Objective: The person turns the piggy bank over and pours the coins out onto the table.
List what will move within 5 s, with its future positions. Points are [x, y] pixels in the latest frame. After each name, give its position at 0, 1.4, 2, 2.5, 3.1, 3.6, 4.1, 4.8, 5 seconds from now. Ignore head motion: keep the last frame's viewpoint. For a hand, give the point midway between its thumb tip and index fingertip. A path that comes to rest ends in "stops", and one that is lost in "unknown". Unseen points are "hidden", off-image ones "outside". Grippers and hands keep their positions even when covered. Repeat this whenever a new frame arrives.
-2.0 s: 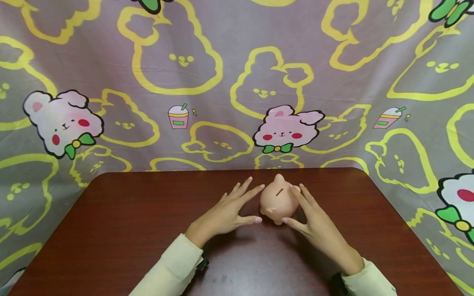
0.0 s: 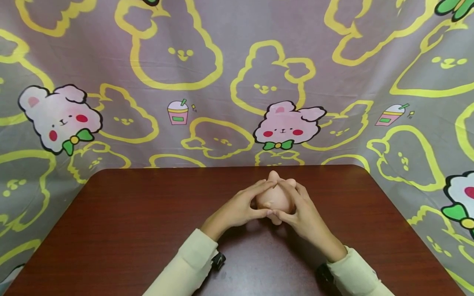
round black stopper: hidden hidden hidden [268, 217] [265, 208] [274, 198] stops
left hand: [275, 197] [270, 201] [269, 200] [268, 197] [266, 191] [270, 198] [274, 204] stops
right hand: [274, 196] [282, 189] [279, 189] [276, 193] [273, 198] [281, 188] stops

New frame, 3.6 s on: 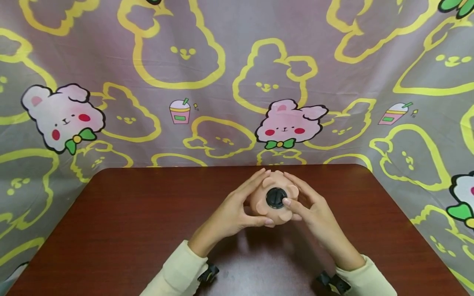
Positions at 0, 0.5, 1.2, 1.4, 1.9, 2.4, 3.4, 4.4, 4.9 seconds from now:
left hand: [272, 197] [276, 203] [276, 204] [275, 204] [273, 203] [274, 203] [276, 205] stops
right hand: [283, 187] [283, 187] [281, 187] [281, 188] [283, 189] [281, 195] [275, 198] [280, 202] [281, 204]

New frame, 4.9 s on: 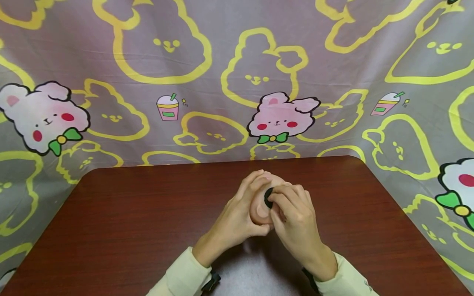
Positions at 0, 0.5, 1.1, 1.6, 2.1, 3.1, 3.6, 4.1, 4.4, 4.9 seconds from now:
round black stopper: [273, 197] [272, 197] [272, 197] [272, 197] [273, 197] [273, 196] [285, 195] [307, 193] [318, 192] [327, 200]
right hand: [273, 200] [272, 199] [275, 200] [275, 199] [276, 199] [277, 198] [288, 198] [311, 193] [322, 193] [329, 199]

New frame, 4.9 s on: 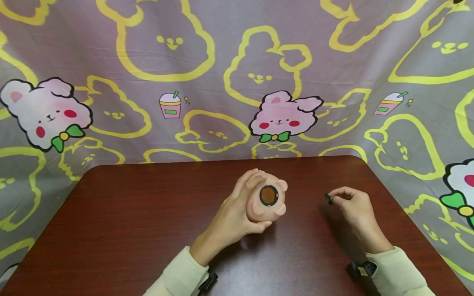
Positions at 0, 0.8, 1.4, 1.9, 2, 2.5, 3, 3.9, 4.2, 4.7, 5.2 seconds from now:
left hand: [269, 201] [268, 200] [268, 200] [266, 201] [266, 201] [267, 202] [268, 205] [267, 204] [265, 198] [265, 192] [264, 191]
right hand: [331, 198] [335, 202] [335, 202] [325, 194] [320, 191] [292, 185] [280, 181] [271, 188] [269, 189] [268, 200] [268, 207]

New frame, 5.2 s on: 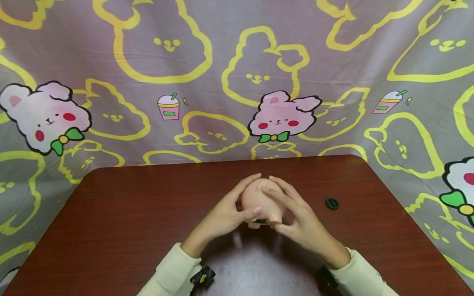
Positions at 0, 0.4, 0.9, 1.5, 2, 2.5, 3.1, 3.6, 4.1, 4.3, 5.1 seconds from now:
pink piggy bank: [263, 201] [262, 201] [259, 200] [262, 202] [263, 198] [262, 201] [260, 198] [258, 197] stops
left hand: [263, 192] [263, 195] [262, 200] [267, 209] [258, 198] [262, 203] [260, 203] [258, 203] [256, 201] [255, 201] [254, 198]
right hand: [267, 207] [265, 205] [267, 200] [267, 201] [266, 201] [264, 205] [264, 198] [269, 189] [262, 200] [260, 202] [255, 203]

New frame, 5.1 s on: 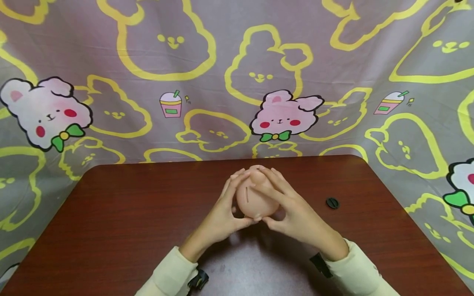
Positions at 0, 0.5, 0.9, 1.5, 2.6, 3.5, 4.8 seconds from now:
left hand: [256, 196] [256, 196] [256, 189] [255, 187] [253, 194] [255, 190] [260, 202]
right hand: [257, 202] [265, 191] [271, 184] [271, 183] [257, 198] [266, 182] [263, 195]

